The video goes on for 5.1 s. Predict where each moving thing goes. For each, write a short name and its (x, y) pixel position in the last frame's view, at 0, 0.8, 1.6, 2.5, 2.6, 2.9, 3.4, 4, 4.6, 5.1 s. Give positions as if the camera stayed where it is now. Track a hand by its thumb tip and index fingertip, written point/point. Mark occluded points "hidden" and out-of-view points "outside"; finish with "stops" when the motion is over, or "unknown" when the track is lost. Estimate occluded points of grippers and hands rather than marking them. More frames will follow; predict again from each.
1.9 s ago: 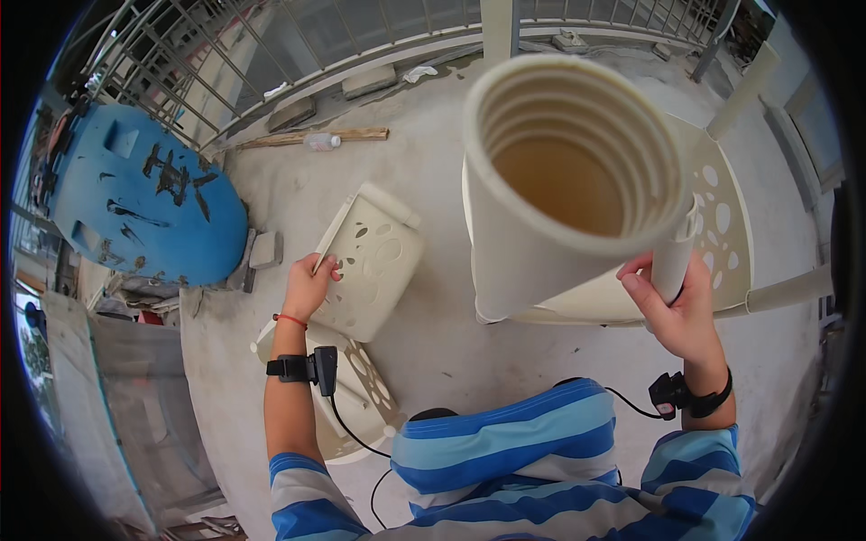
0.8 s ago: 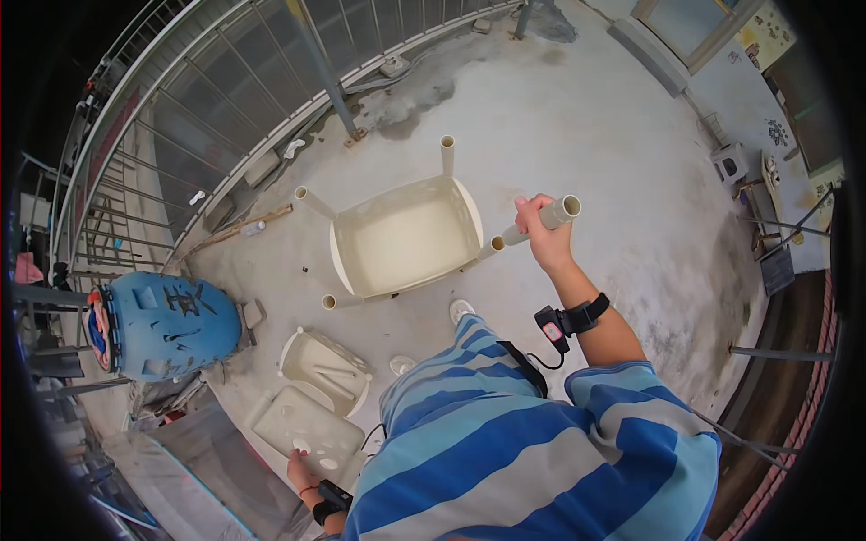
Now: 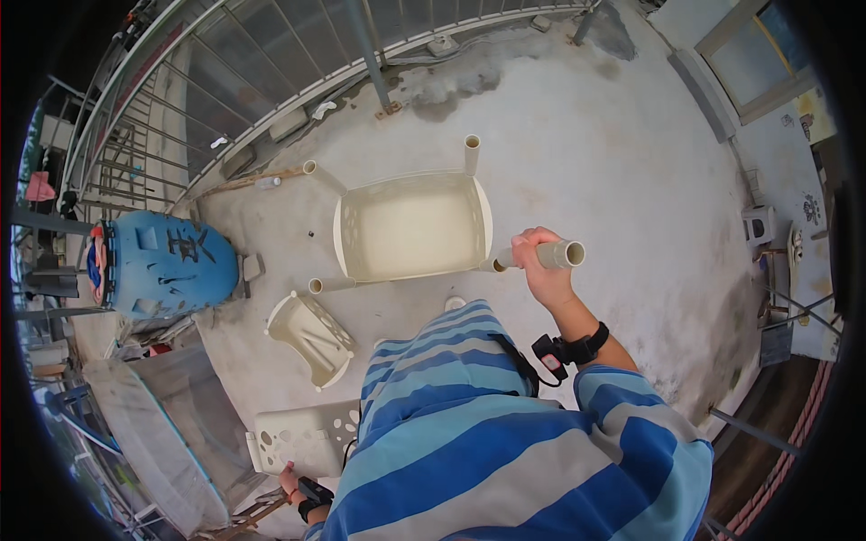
cream perforated basket with open corner sockets: (306, 441) (330, 468) (348, 484) (293, 439) (289, 438) (277, 435) (283, 440) (285, 428) (266, 415) (263, 406)
cream plastic tube: (541, 254) (512, 77) (499, 103) (331, 130) (323, 123) (310, 138) (295, 111) (308, 230) (296, 274) (301, 273)
left hand: (291, 459)/(293, 462) (324, 485)/(326, 488) (342, 505)/(343, 502) (275, 468)/(279, 461) (273, 469)/(278, 462) (264, 466)/(269, 461) (268, 462)/(272, 455) (269, 461)/(271, 453) (250, 441)/(253, 434) (244, 429)/(246, 422)
right hand: (512, 247)/(520, 263) (486, 65)/(493, 82) (480, 90)/(484, 102) (308, 118)/(317, 124) (299, 114)/(308, 122) (294, 129)/(299, 141) (276, 102)/(283, 113) (291, 233)/(301, 244) (275, 265)/(287, 275) (277, 277)/(288, 284)

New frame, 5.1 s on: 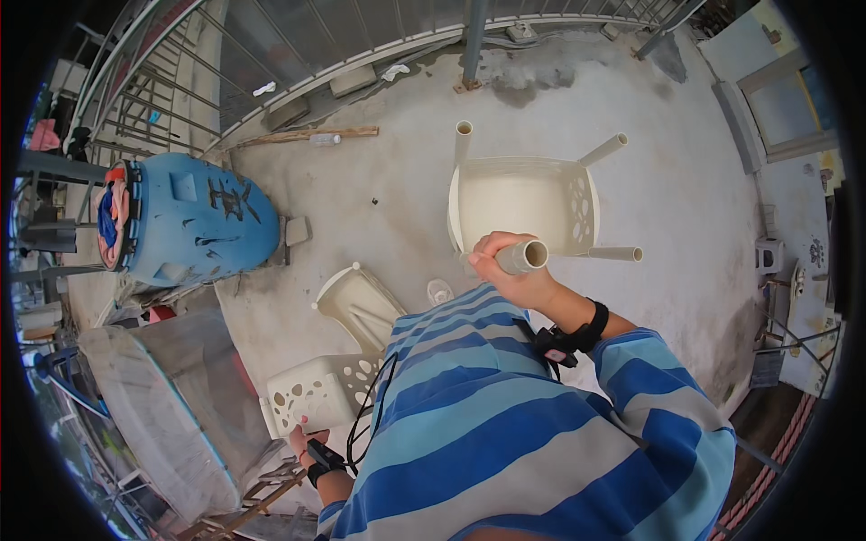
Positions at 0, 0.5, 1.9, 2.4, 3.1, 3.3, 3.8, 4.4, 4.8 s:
cream perforated basket with open corner sockets: (319, 395) (263, 345) (641, 220) (595, 191) (571, 191) (568, 193) (567, 184) (545, 184) (541, 181)
cream plastic tube: (510, 257) (545, 198) (713, 218) (690, 209) (672, 215) (670, 217) (684, 225) (686, 280) (677, 324)
left hand: (295, 423)/(298, 415) (232, 358)/(243, 358) (568, 282)/(592, 278) (434, 170)/(427, 141) (448, 192)/(437, 175) (460, 199)/(446, 182) (459, 218)/(463, 208) (479, 147)/(474, 123) (479, 149)/(483, 130)
right hand: (471, 259)/(486, 269) (508, 196)/(524, 204) (701, 225)/(705, 220) (675, 197)/(670, 194) (658, 210)/(658, 210) (656, 210)/(656, 213) (670, 220)/(675, 222) (670, 271)/(684, 267) (662, 309)/(677, 314)

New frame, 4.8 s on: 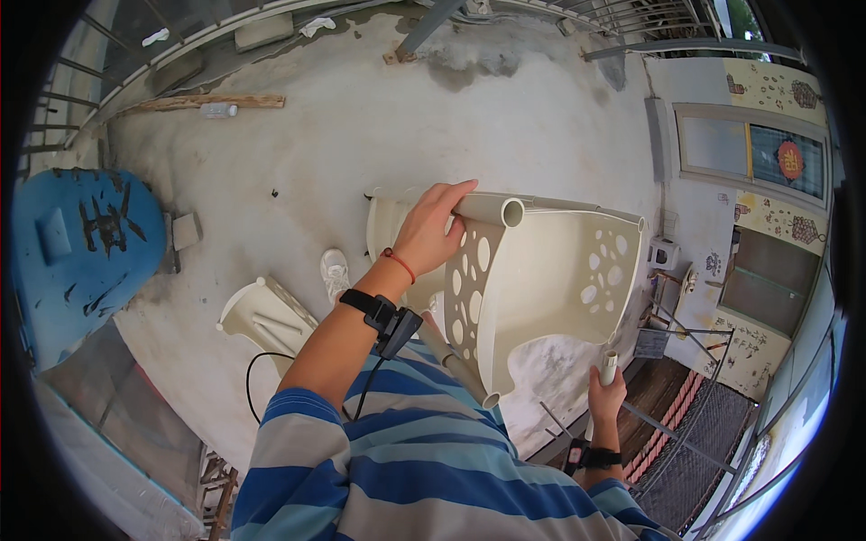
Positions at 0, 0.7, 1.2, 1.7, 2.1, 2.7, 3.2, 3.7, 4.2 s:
cream perforated basket with open corner sockets: (534, 287) (510, 279) (522, 281) (529, 286) (524, 280) (459, 270) (509, 273) (510, 273) (521, 273)
cream plastic tube: (606, 383) (642, 286) (583, 227) (583, 225) (582, 226) (713, 236) (573, 205) (570, 202) (582, 209)
left hand: (459, 218)/(470, 195) (409, 310)/(380, 279) (400, 351)/(364, 334) (421, 342)/(405, 338) (410, 342)/(384, 333) (397, 326)/(371, 313) (378, 333)/(359, 320) (398, 328)/(376, 315) (406, 325)/(376, 311)
right hand: (595, 370)/(606, 372) (632, 276)/(630, 268) (582, 230)/(577, 213) (579, 227)/(583, 206) (579, 225)/(579, 210) (722, 232)/(712, 228) (571, 220)/(563, 201) (567, 220)/(560, 199) (580, 216)/(577, 196)

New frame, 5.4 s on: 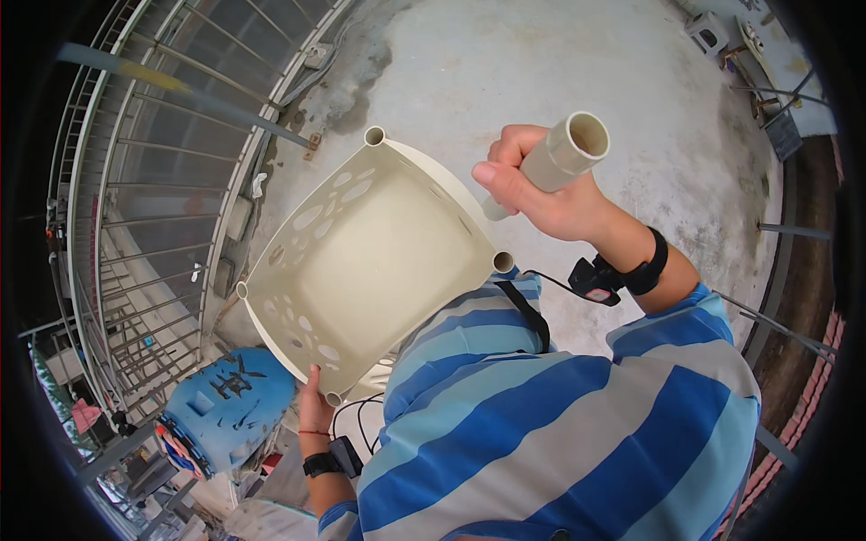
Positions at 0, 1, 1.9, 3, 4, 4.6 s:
cream perforated basket with open corner sockets: (368, 264) (360, 277) (359, 269) (356, 270) (352, 248) (350, 248)
cream plastic tube: (541, 169) (535, 213) (183, 253) (193, 266) (292, 397) (316, 399)
left hand: (310, 365)/(324, 359) (335, 355)/(350, 344) (388, 359)/(357, 340) (382, 353)/(362, 347) (388, 347)/(369, 339) (385, 347)/(366, 337)
right hand: (481, 174)/(513, 188) (483, 195)/(510, 223) (152, 276)/(166, 274) (158, 285)/(173, 282) (268, 407)/(280, 412) (291, 409)/(303, 414)

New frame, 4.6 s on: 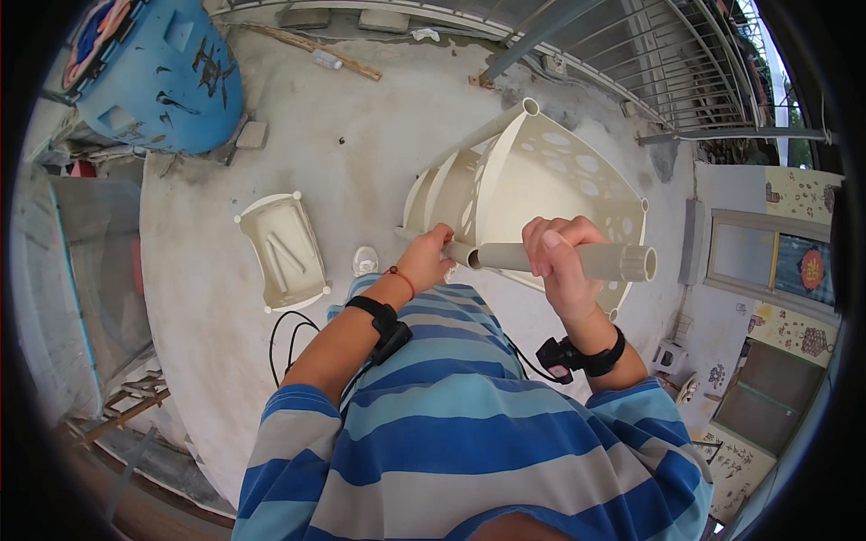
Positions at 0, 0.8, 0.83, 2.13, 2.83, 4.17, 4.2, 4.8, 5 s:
cream perforated basket with open corner sockets: (548, 196) (550, 220) stops
cream plastic tube: (566, 260) (549, 271) (554, 270) (540, 276) (531, 278) stops
cream perforated basket with capped corners: (283, 252) (283, 252) (283, 252) (283, 252) (283, 252) (239, 279) (237, 284) (269, 321) (252, 313)
cream plastic tube: hidden hidden hidden hidden (281, 244) (253, 277) (254, 284) (341, 329) (295, 367)
cream plastic tube: (275, 265) (275, 265) (275, 265) (275, 265) (275, 265) (205, 282) (203, 285) (251, 325) (282, 342)
left hand: (453, 261)/(450, 236) (446, 238)/(446, 206) (444, 238)/(444, 207) (298, 377)/(300, 366) (273, 331)/(280, 330) (248, 379)/(256, 361) (245, 386)/(253, 367) (280, 462)/(282, 440) (277, 460)/(276, 438)
right hand: (543, 232)/(552, 253) (528, 277)/(519, 239) (532, 274)/(518, 238) (531, 237)/(554, 250) (383, 336)/(364, 318) (322, 338)/(305, 332) (313, 340)/(296, 334) (337, 349)/(324, 338) (296, 371)/(278, 357)

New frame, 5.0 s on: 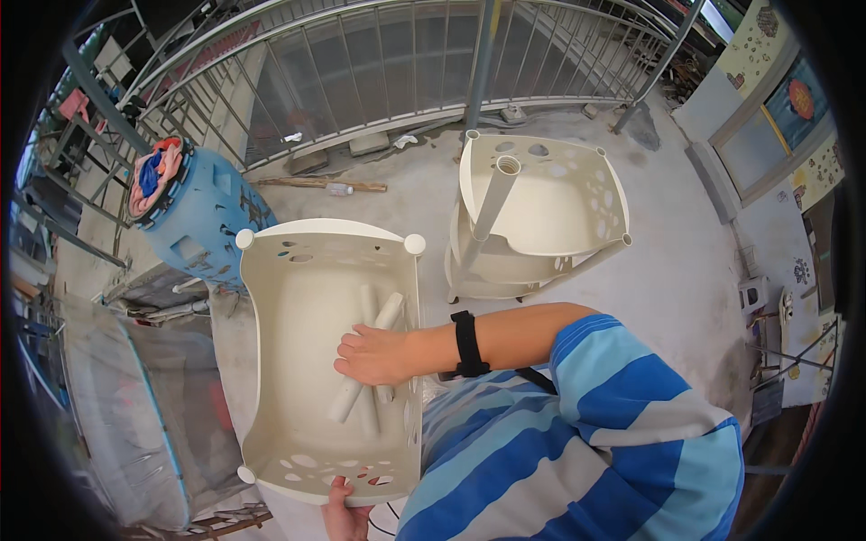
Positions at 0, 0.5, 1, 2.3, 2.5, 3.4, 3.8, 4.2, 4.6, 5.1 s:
cream perforated basket with capped corners: (333, 362) (320, 368) (312, 372) (317, 364) (316, 357) (336, 337) (343, 333) (344, 329) (340, 315) (330, 340)
cream plastic tube: (368, 357) (559, 81) (637, 77) (525, 91) (586, 63) (689, 224) (666, 232) (653, 221) (646, 225) (646, 225)
cream plastic tube: (367, 392) (370, 373) (360, 382) (365, 375) hidden hidden hidden hidden (376, 335) (376, 351)
left hand: (379, 499)/(378, 485) (370, 477)/(371, 464) (363, 478)/(360, 463) (358, 462)/(354, 446) (355, 457)/(351, 442) (341, 432)/(338, 418) (344, 429)/(339, 414) (351, 435)/(347, 420) (356, 434)/(355, 420) (349, 451)/(342, 433)
right hand: (374, 376)/(356, 365) (556, 58)/(543, 68) (631, 94)/(585, 53) (484, 110)/(501, 132) (530, 56)/(545, 80) (687, 227)/(676, 211) (658, 232)/(650, 230) (641, 226)/(644, 230) (540, 266)/(527, 249) (387, 373)/(371, 372)

